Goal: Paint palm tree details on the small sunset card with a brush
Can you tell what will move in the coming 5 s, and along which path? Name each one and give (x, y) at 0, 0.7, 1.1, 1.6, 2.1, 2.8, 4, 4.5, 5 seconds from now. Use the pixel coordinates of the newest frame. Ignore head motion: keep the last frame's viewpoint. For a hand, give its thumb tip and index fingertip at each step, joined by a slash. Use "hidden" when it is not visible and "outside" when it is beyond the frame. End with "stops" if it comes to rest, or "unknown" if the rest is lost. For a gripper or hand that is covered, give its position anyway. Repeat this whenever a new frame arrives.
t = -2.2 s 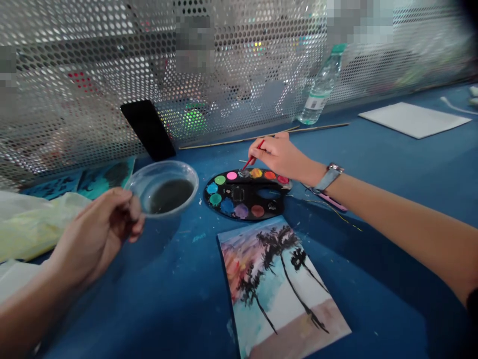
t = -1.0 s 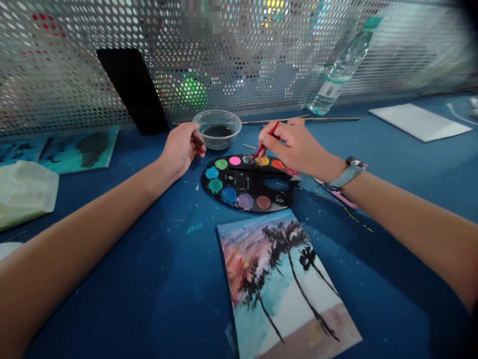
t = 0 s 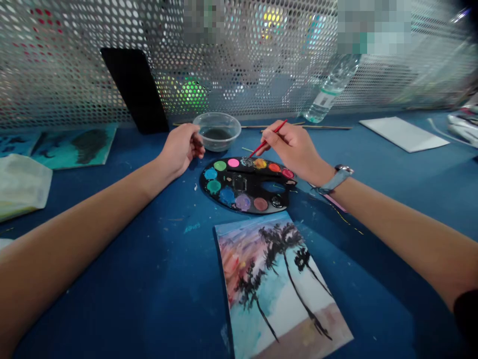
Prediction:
red paintbrush: (267, 141) (262, 150) (262, 149) (239, 129) (273, 141) (268, 149) (266, 149) (266, 145) (265, 144)
right hand: (263, 132)/(264, 147) (258, 143)/(259, 156) (257, 142)/(259, 156) (234, 120)/(240, 133) (271, 131)/(269, 146) (262, 142)/(262, 156) (261, 143)/(263, 158) (263, 138)/(264, 154) (262, 137)/(263, 152)

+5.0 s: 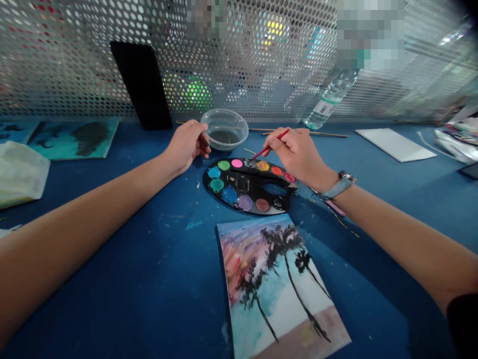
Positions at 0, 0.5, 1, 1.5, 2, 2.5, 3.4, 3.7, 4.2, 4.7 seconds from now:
red paintbrush: (269, 147) (274, 142) (274, 143) (275, 144) (270, 147) (271, 145) (271, 148) (272, 148) (322, 151) (326, 221)
right hand: (267, 139)/(267, 154) (271, 129)/(271, 145) (272, 127)/(274, 143) (272, 129)/(274, 144) (268, 134)/(268, 149) (267, 135)/(268, 152) (267, 140)/(268, 154) (266, 139)/(268, 154) (328, 135)/(309, 158) (328, 214)/(312, 224)

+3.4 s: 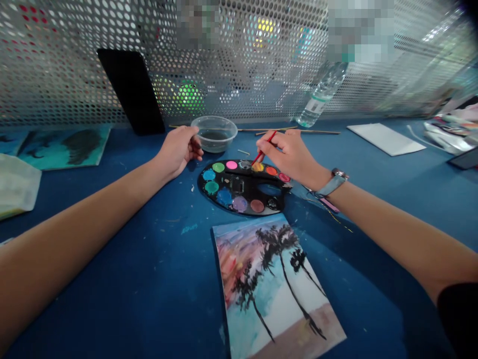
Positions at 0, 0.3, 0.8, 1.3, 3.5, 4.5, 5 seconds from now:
red paintbrush: (263, 149) (264, 148) (311, 150) (317, 219) (322, 223) (320, 230) (319, 242)
right hand: (258, 140)/(260, 154) (258, 140)/(260, 154) (315, 134)/(299, 158) (318, 212)/(303, 222) (322, 217)/(301, 228) (320, 228)/(304, 229) unknown

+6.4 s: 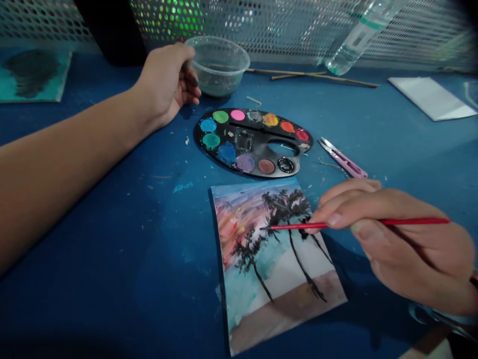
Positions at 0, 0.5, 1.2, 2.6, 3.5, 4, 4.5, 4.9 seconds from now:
red paintbrush: (354, 224) (350, 226) (352, 235) (350, 239) (349, 239) (347, 240) (339, 240) (335, 238)
right hand: (336, 226)/(324, 228) (338, 230)/(322, 232) (342, 237)/(329, 239) (340, 242)/(325, 246) (336, 244)/(321, 245) (331, 242)/(316, 244) stops

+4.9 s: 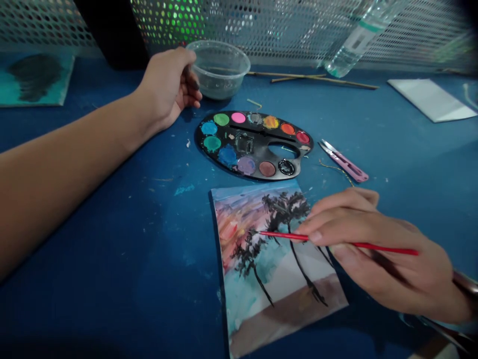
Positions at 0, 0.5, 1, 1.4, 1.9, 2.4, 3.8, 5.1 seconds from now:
red paintbrush: (336, 241) (376, 247) (421, 158) (318, 217) (327, 218) (316, 219) (334, 233) (383, 267)
left hand: (191, 59)/(191, 69) (192, 60)/(191, 69) (195, 47)/(199, 68) (196, 45)/(202, 69) (195, 48)/(200, 71) (193, 55)/(195, 71) (196, 43)/(201, 69) (193, 55)/(195, 72)
right hand: (333, 245)/(318, 247) (356, 248)/(347, 250) (405, 162)/(407, 160) (328, 205)/(316, 225) (336, 206)/(319, 224) (325, 207)/(310, 228) (337, 224)/(321, 244) (368, 255)/(351, 269)

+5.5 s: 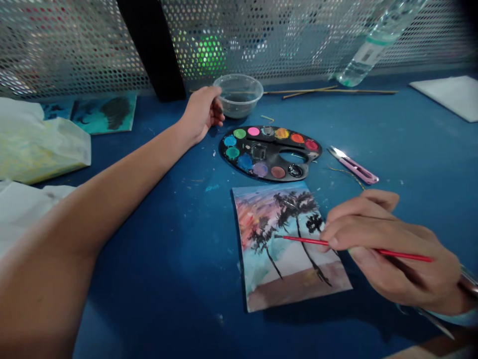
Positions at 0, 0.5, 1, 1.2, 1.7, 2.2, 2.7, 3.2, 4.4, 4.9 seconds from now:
red paintbrush: (354, 247) (343, 249) (363, 243) (352, 243) (341, 237) (336, 231) (328, 223) (333, 220) hidden (296, 209)
right hand: (346, 238)/(335, 252) (340, 244)/(334, 258) (352, 240)/(339, 250) (347, 241)/(337, 249) (337, 236)/(326, 244) (335, 229)/(321, 237) (330, 223)/(314, 229) (332, 216)/(319, 227) unknown

